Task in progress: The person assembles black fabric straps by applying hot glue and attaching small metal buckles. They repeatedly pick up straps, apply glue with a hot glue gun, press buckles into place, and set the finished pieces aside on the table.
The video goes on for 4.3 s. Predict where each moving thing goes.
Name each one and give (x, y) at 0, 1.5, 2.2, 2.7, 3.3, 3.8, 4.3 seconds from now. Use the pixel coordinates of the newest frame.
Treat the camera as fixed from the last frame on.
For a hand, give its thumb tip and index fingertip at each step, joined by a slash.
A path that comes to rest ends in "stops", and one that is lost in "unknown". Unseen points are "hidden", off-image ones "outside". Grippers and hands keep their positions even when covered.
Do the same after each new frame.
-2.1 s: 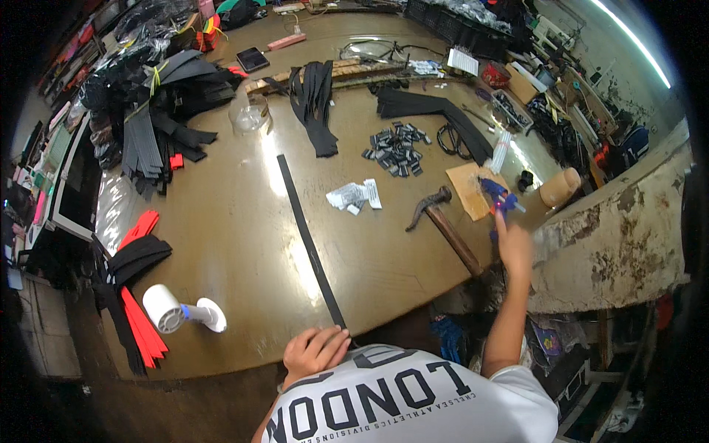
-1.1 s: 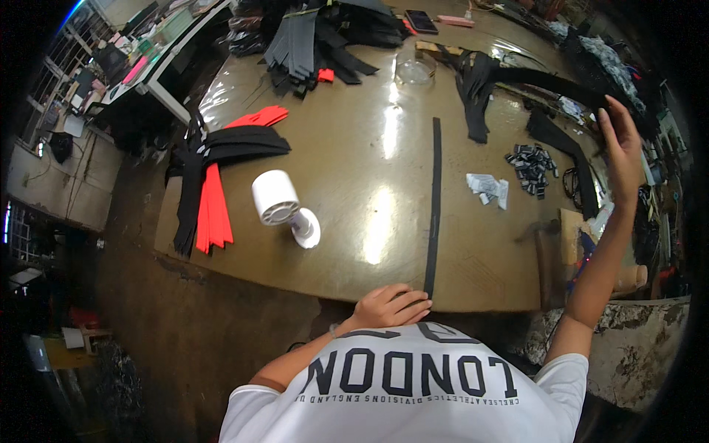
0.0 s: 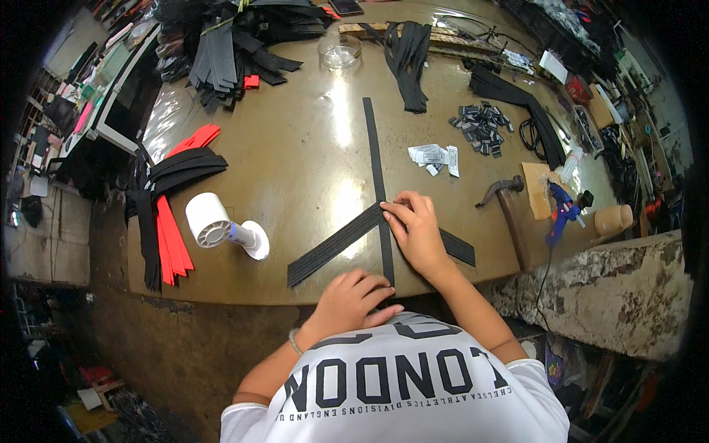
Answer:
blue hot glue gun: (565, 206) (425, 190) (565, 201) (566, 207) stops
narrow black strap: (379, 188) (382, 200) (382, 200) (382, 200) (382, 200) (382, 200) (386, 211)
wide black V-shaped strap: (382, 212) hidden (381, 212) (382, 212) (381, 214) (385, 225) (384, 227)
small black and silver buckle: hidden hidden hidden (477, 144) (475, 173) (397, 232) (394, 226)
right hand: (388, 217)/(386, 202) (422, 202)/(436, 172) (560, 208)/(562, 217) (479, 147)/(486, 146) (479, 165)/(473, 167) (401, 236)/(395, 216) (393, 229)/(399, 219)

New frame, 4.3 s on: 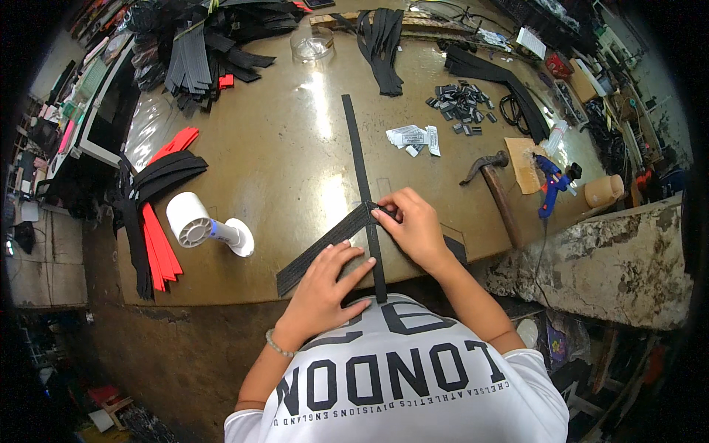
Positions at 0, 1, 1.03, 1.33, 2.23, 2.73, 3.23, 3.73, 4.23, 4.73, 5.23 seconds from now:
wooden-handled hammer: (495, 189) (495, 189) (495, 189) (495, 189) (399, 214) (477, 185) (503, 186) stops
narrow black strap: (364, 194) (364, 188) (367, 188) (361, 171) (359, 180) (361, 180) (351, 160) (364, 177) (352, 234) (366, 240) (363, 239)
wide black V-shaped strap: (368, 213) (366, 215) (366, 216) (367, 210) (367, 213) (370, 216) (348, 199) (369, 225) (350, 218) (358, 215) (358, 219)
left hand: (366, 294)/(374, 261) (368, 221)/(357, 210) (368, 221)/(357, 209) (370, 221)/(360, 203) (333, 223)/(335, 213) (365, 230)/(356, 217) (361, 221)/(360, 229) (361, 225)/(353, 224) (345, 219)/(342, 212) (351, 226)/(355, 203) (345, 228)/(353, 205)
right hand: (377, 214)/(383, 204) (369, 211)/(372, 194) (368, 207)/(370, 192) (360, 189)/(368, 180) (402, 228)/(415, 230) (479, 199)/(487, 192) (348, 198)/(346, 205) (365, 202)/(355, 191) (361, 216)/(348, 199) (373, 236)/(358, 221) (385, 290)/(370, 274)

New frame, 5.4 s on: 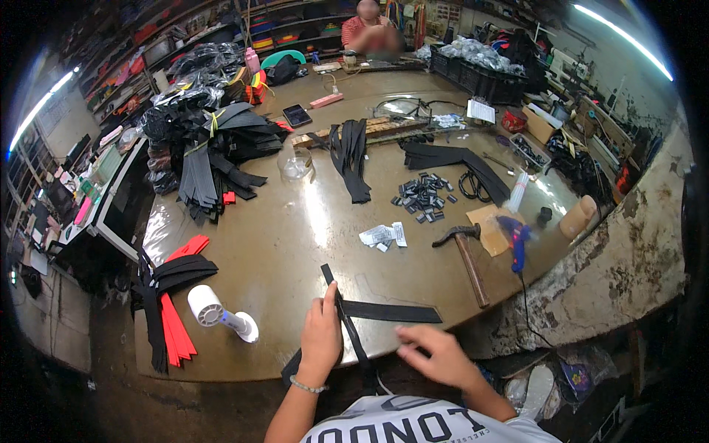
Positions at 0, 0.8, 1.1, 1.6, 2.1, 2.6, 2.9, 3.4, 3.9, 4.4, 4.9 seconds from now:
blue hot glue gun: (517, 235) (517, 235) (517, 235) (518, 233) (383, 268) (380, 288) (423, 263) (513, 237) stops
narrow black strap: (351, 329) (350, 320) (339, 283) (352, 318) (352, 317) (352, 320) (350, 319) (342, 311) stops
small stack of white labels: hidden (419, 220) (339, 328) hidden hidden hidden hidden (345, 318) (324, 310) (330, 327) (323, 342)
left hand: (332, 313)/(334, 287) (342, 323)/(343, 312) (328, 306)/(338, 285) (332, 315)/(326, 305) (338, 316)/(340, 303) (339, 315)/(340, 304) (333, 313)/(326, 297) (332, 301)/(324, 271) (306, 301)/(299, 278) (313, 296)/(322, 293) (297, 297)/(299, 284)
right hand: (405, 350)/(399, 333) (415, 231)/(416, 228) (358, 352)/(348, 334) (507, 238)/(531, 223) (382, 280)/(389, 252) (379, 299)/(390, 275) (436, 266)/(440, 256) (385, 304)/(381, 301) (363, 319)/(358, 311) (367, 339)/(355, 329) (368, 348)/(361, 343)

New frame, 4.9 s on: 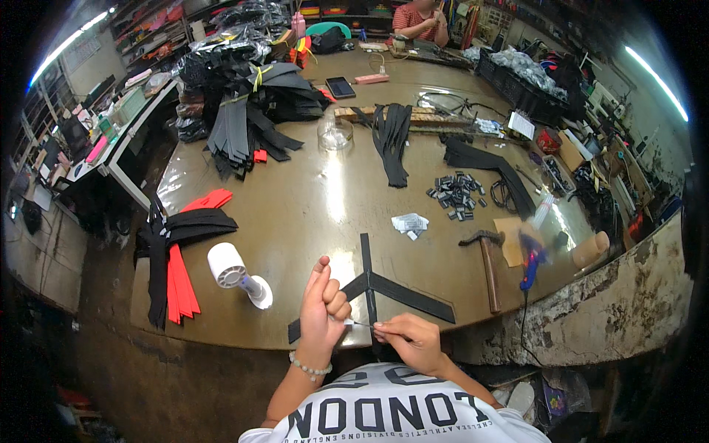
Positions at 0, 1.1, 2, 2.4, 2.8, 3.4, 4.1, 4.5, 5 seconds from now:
wooden-handled hammer: (487, 264) (487, 264) (487, 264) (487, 264) (487, 264) (487, 264) (487, 264) (486, 255) (406, 273)
narrow black strap: (370, 297) (370, 297) (370, 297) (370, 297) (370, 297) (364, 294) (369, 275) (368, 236) (368, 238)
small stack of white labels: (341, 320) hidden hidden (350, 305) hidden hidden hidden hidden hidden
white printed label: (361, 324) (400, 301) (398, 308) (375, 293) (364, 285) (367, 281) hidden hidden (358, 283)
left hand: (323, 270)/(327, 257) (390, 306)/(390, 302) (391, 311)/(391, 306) (367, 297)/(362, 295) (359, 287)/(351, 286) (361, 289)/(360, 285) (369, 289)/(362, 279) (365, 289)/(361, 271) (336, 295)/(337, 281)
right hand: (383, 333)/(378, 327) (409, 302)/(404, 289) (405, 309)/(400, 303) (380, 290)/(381, 292) (367, 283)/(376, 283) (381, 299)/(380, 286) (375, 264)/(375, 256) (481, 267)/(496, 261) (401, 297)/(410, 293)

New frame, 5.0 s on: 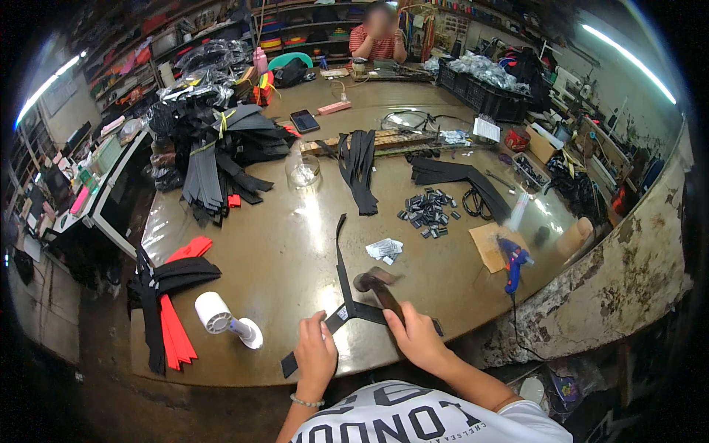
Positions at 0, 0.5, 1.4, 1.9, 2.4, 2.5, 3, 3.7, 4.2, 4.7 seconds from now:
wooden-handled hammer: (385, 298) (447, 280) (456, 273) stops
narrow black strap: (342, 271) (349, 277) (144, 267) hidden hidden hidden hidden hidden hidden hidden
wide black V-shaped strap: (350, 309) (354, 311) (150, 288) hidden hidden hidden hidden hidden hidden hidden
white printed label: (342, 313) (345, 314) (151, 304) hidden hidden hidden hidden hidden hidden hidden
narrow black strap: hidden hidden hidden hidden hidden hidden hidden (339, 172) (344, 184) (349, 196)
left hand: (323, 327)/(322, 314) (346, 326)/(335, 318) (141, 306)/(135, 303) (367, 193)/(361, 189) (351, 196)/(340, 195) (348, 195)/(339, 192) (351, 202)/(348, 198) (334, 167)/(333, 165) (331, 197)/(332, 194) (361, 212)/(346, 208)
right hand: (385, 321)/(395, 315) (447, 287)/(456, 284) (457, 287)/(471, 284) (455, 287)/(468, 283) (452, 288)/(465, 284) stops

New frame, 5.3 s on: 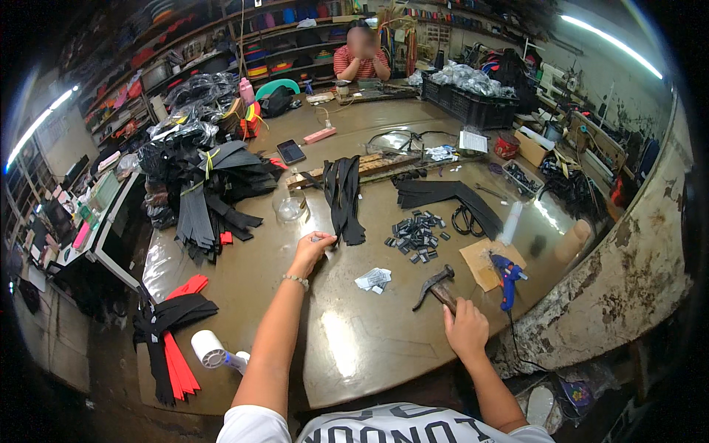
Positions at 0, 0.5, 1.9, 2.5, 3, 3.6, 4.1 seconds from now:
blue hot glue gun: (508, 274) (508, 274) (508, 274) (508, 274) (508, 274) (507, 255) (370, 321)
wooden-handled hammer: (443, 296) (444, 296) (423, 303) stops
narrow black strap: (337, 224) (337, 223) (325, 297) (317, 316) (328, 322) stops
left hand: (334, 237)/(329, 238) (345, 232)/(333, 241) (330, 358)/(332, 351) (349, 390)/(344, 381) (354, 399)/(352, 386) stops
right hand: (445, 310)/(459, 303) (447, 309)/(460, 302) (316, 263)/(318, 266) (309, 269)/(313, 257) (327, 309)/(323, 292) (499, 263)/(507, 257) (374, 333)/(377, 307)

